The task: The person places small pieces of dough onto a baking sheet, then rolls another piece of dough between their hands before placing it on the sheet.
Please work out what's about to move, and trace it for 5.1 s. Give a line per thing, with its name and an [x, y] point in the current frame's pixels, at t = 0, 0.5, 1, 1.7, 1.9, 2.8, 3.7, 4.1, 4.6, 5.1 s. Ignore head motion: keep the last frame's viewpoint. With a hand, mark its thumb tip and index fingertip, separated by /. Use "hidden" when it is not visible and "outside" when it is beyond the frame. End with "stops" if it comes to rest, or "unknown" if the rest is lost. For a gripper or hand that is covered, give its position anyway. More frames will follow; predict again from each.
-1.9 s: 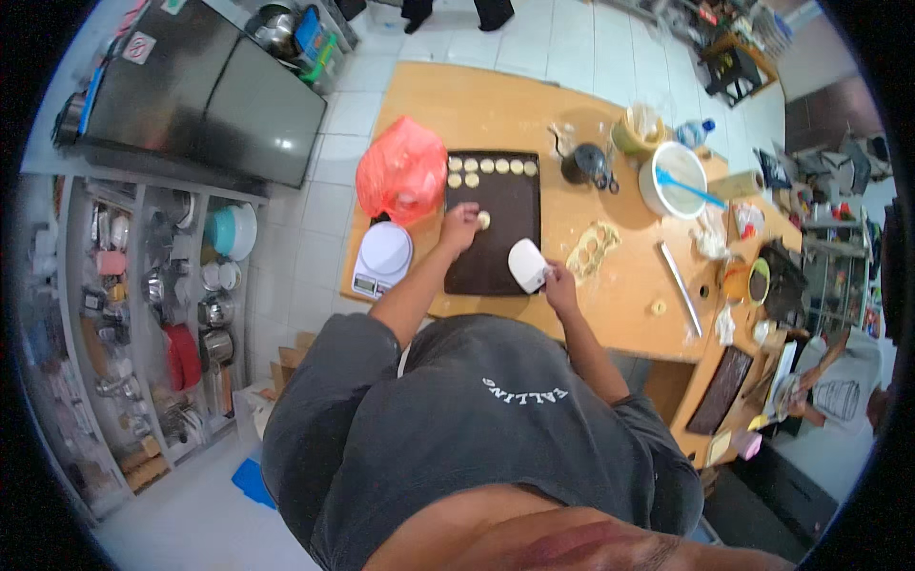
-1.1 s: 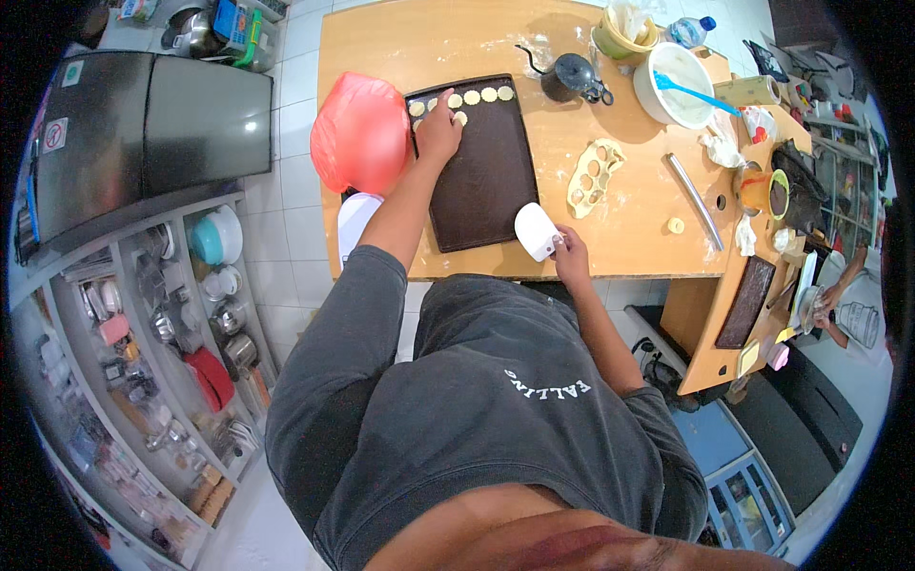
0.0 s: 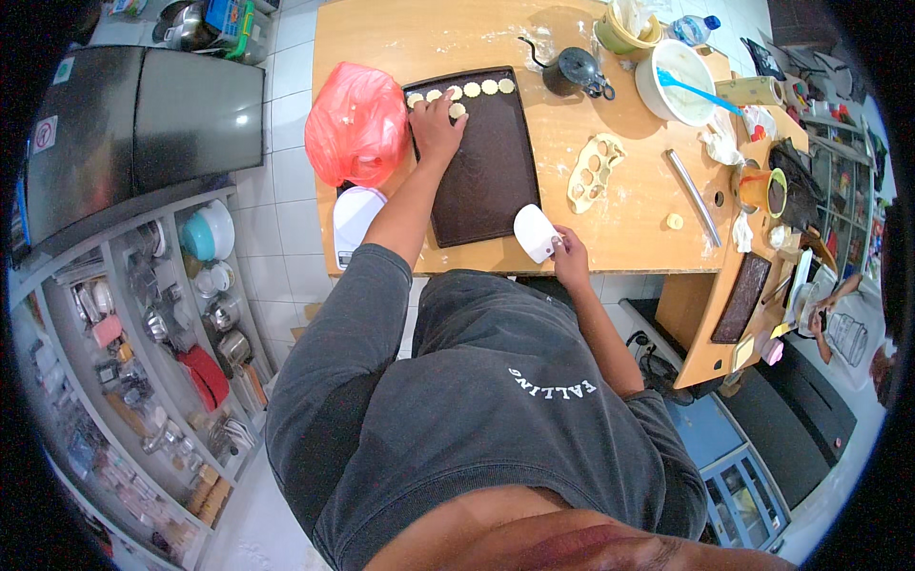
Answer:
white plastic dough scraper: [536, 233] [539, 236] [543, 239] [582, 228] [600, 221] [636, 182] [646, 182] stops
leftover piece of dough: [595, 170] [595, 170] [595, 170] [595, 170] [595, 170] [616, 177] [648, 240] [634, 231] [532, 236] [571, 253]
left hand: [465, 117]/[451, 93] [463, 118]/[450, 99] [465, 117]/[450, 98] [539, 222]/[536, 205] [567, 226]/[562, 206] [612, 211]/[605, 210] [663, 251]/[663, 238] [600, 221]/[608, 220] [529, 224]/[530, 230] [591, 300]/[581, 270]
right hand: [555, 239]/[553, 229] [557, 241]/[554, 231] [563, 245]/[561, 237] [601, 233]/[598, 226] [619, 225]/[615, 218] [647, 194]/[649, 182] [648, 194]/[625, 202] [666, 210]/[649, 206] [607, 217]/[597, 207] [593, 218]/[541, 215]

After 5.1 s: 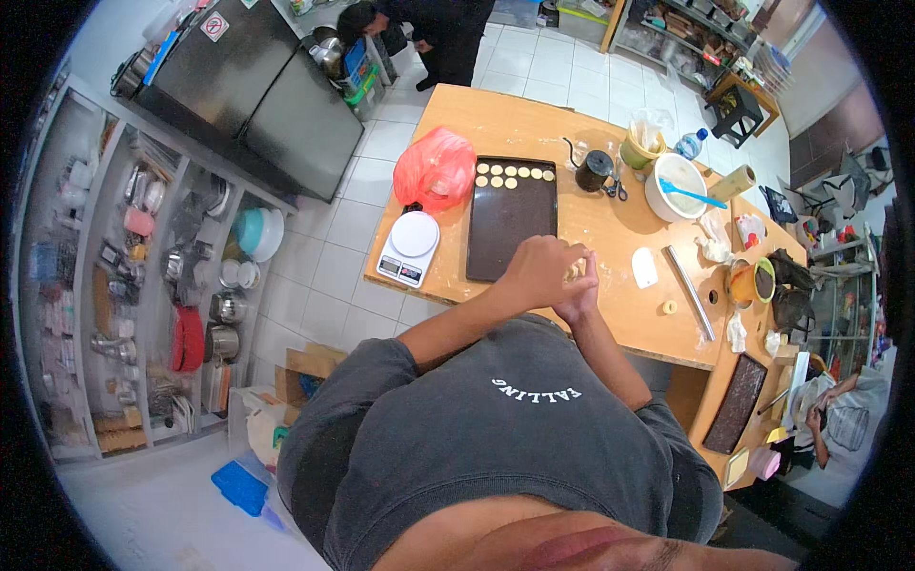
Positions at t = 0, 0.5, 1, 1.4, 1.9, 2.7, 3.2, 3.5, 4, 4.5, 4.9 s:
leftover piece of dough: [575, 270] [583, 283] [563, 286] [628, 280] [677, 301] hidden hidden [638, 269] [548, 249] [520, 251] [563, 262]
left hand: [586, 282]/[580, 259] [514, 238]/[517, 239] [551, 242]/[574, 267] [622, 249]/[629, 277] [633, 274]/[630, 268] [629, 272]/[629, 297] [644, 279]/[638, 272] [601, 258]/[614, 268] [547, 223]/[560, 230] [528, 233]/[525, 232] [522, 208]/[516, 234]
right hand: [595, 251]/[556, 244] [612, 243]/[594, 265] [633, 246]/[620, 251] [658, 267]/[641, 275] [687, 267]/[680, 287] [687, 279]/[674, 285] [667, 277]/[661, 298] [642, 264]/[638, 268] [614, 247]/[600, 249] [591, 256]/[577, 260] [596, 256]/[583, 260]

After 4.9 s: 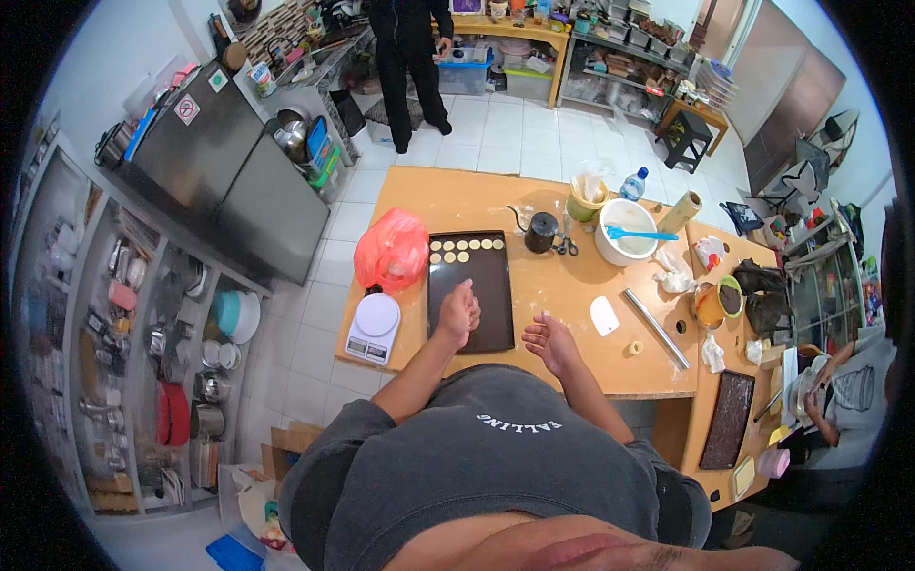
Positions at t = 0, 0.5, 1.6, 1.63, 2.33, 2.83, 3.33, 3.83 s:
leftover piece of dough: [512, 326] [573, 333] [601, 328] [603, 328] [637, 326] [531, 334] [527, 328] [518, 320]
left hand: [467, 282]/[464, 306] [588, 332]/[583, 296] [614, 318]/[614, 335] [618, 318]/[618, 335] [591, 317]/[581, 320] [527, 301]/[542, 310] [520, 324]/[500, 277] [466, 294]/[488, 305]
right hand: [546, 315]/[535, 320] [594, 307]/[570, 316] [660, 316]/[644, 326] [659, 317]/[643, 326] [646, 308]/[634, 330] [614, 303]/[583, 307] [550, 309]/[525, 316] [537, 305]/[521, 312]

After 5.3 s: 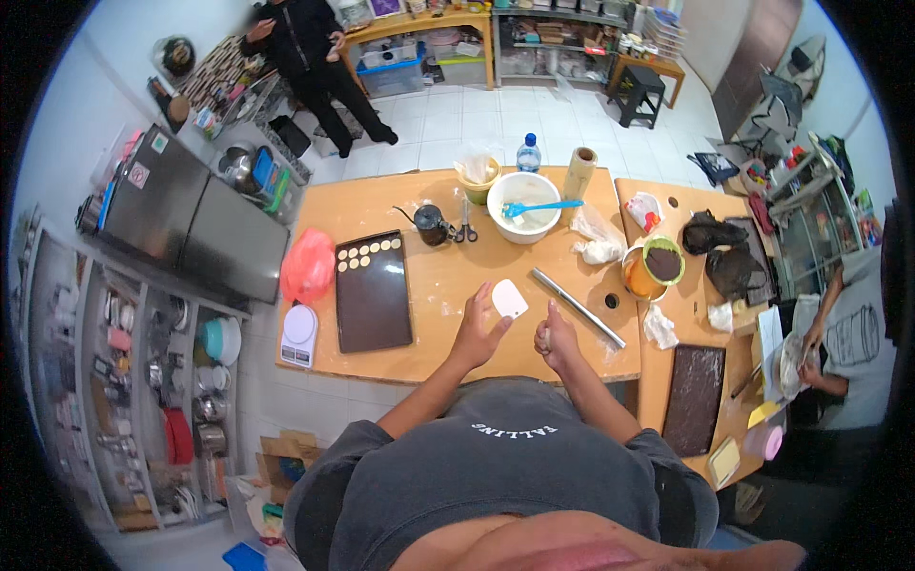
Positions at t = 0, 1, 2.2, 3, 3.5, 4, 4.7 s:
leftover piece of dough: [543, 338] [505, 312] hidden [392, 326] [367, 318] [352, 304] hidden
left hand: [516, 327]/[490, 285] [513, 306]/[514, 288] [334, 296]/[337, 318] [342, 297]/[363, 294] [355, 292]/[375, 304] [345, 303]/[366, 300] [359, 293]/[386, 300]
right hand: [553, 302]/[549, 327] [543, 293]/[521, 305] [402, 291]/[388, 304] [399, 285]/[393, 312] [371, 296]/[370, 294] [413, 283]/[396, 295] [388, 292]/[388, 316]

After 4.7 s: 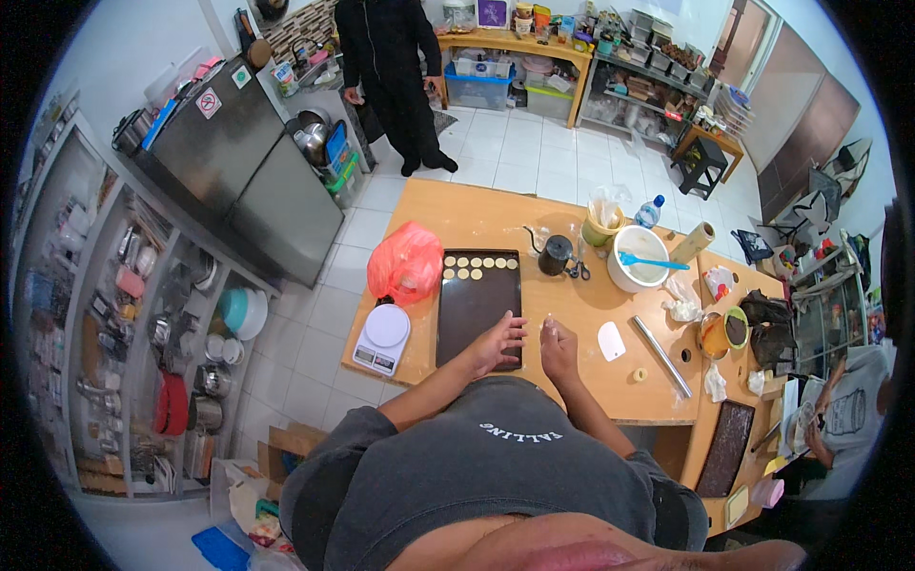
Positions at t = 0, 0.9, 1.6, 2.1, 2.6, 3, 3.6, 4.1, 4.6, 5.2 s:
leftover piece of dough: hidden [544, 336] [609, 357] [620, 365] [630, 371] [634, 365] [537, 372] [564, 352] [537, 343] [553, 352]
left hand: [509, 312]/[526, 323] [535, 338]/[543, 324] [580, 339]/[600, 347] [620, 354]/[625, 381] [664, 369]/[654, 347] [597, 357]/[589, 350] [560, 345]/[566, 367] [564, 363]/[568, 338] [485, 327]/[507, 338] [494, 309]/[494, 331]
right hand: [554, 318]/[542, 341] [568, 328]/[542, 337] [655, 342]/[630, 354] [676, 350]/[656, 363] [679, 344]/[657, 356] [670, 334]/[654, 356] [633, 328]/[607, 340] [590, 330]/[560, 336] [574, 320]/[538, 337] [555, 321]/[534, 331]

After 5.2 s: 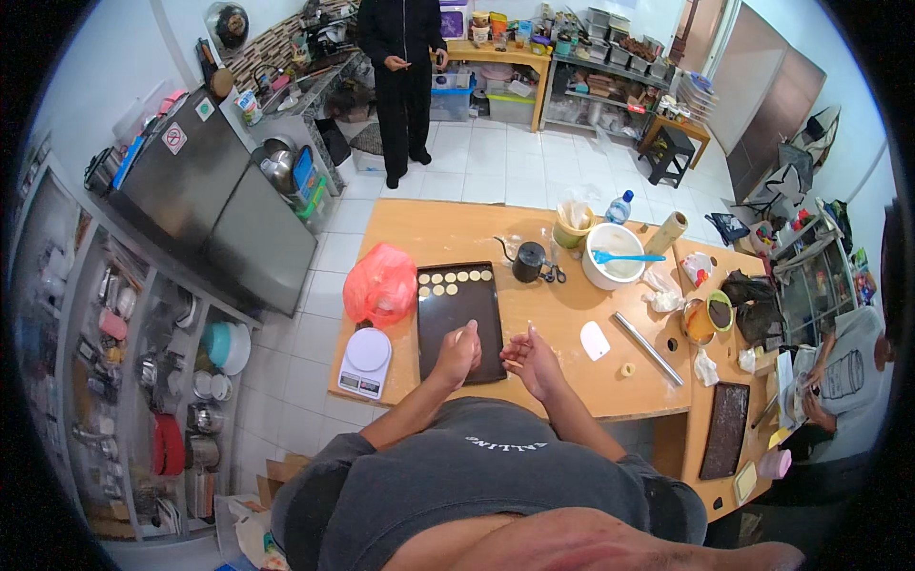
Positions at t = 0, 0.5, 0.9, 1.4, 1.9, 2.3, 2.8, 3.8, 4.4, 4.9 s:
leftover piece of dough: [537, 359] [549, 364] [555, 353] [562, 341] [569, 329] [569, 329] [565, 333] [613, 368] [491, 361] hidden
left hand: [472, 323]/[474, 346] [531, 338]/[504, 304] [570, 339]/[584, 349] [587, 334]/[595, 339] [566, 359]/[568, 361] [562, 342]/[559, 329] [558, 340]/[556, 334] [607, 365]/[602, 335] [482, 328]/[501, 339] [451, 329]/[451, 353]
right hand: [534, 329]/[514, 342] [565, 328]/[555, 348] [618, 332]/[606, 351] [659, 322]/[646, 335] [640, 338]/[633, 352] [626, 349]/[621, 357] [646, 343]/[642, 353] [628, 333]/[621, 356] [541, 326]/[522, 329] [511, 337]/[497, 345]

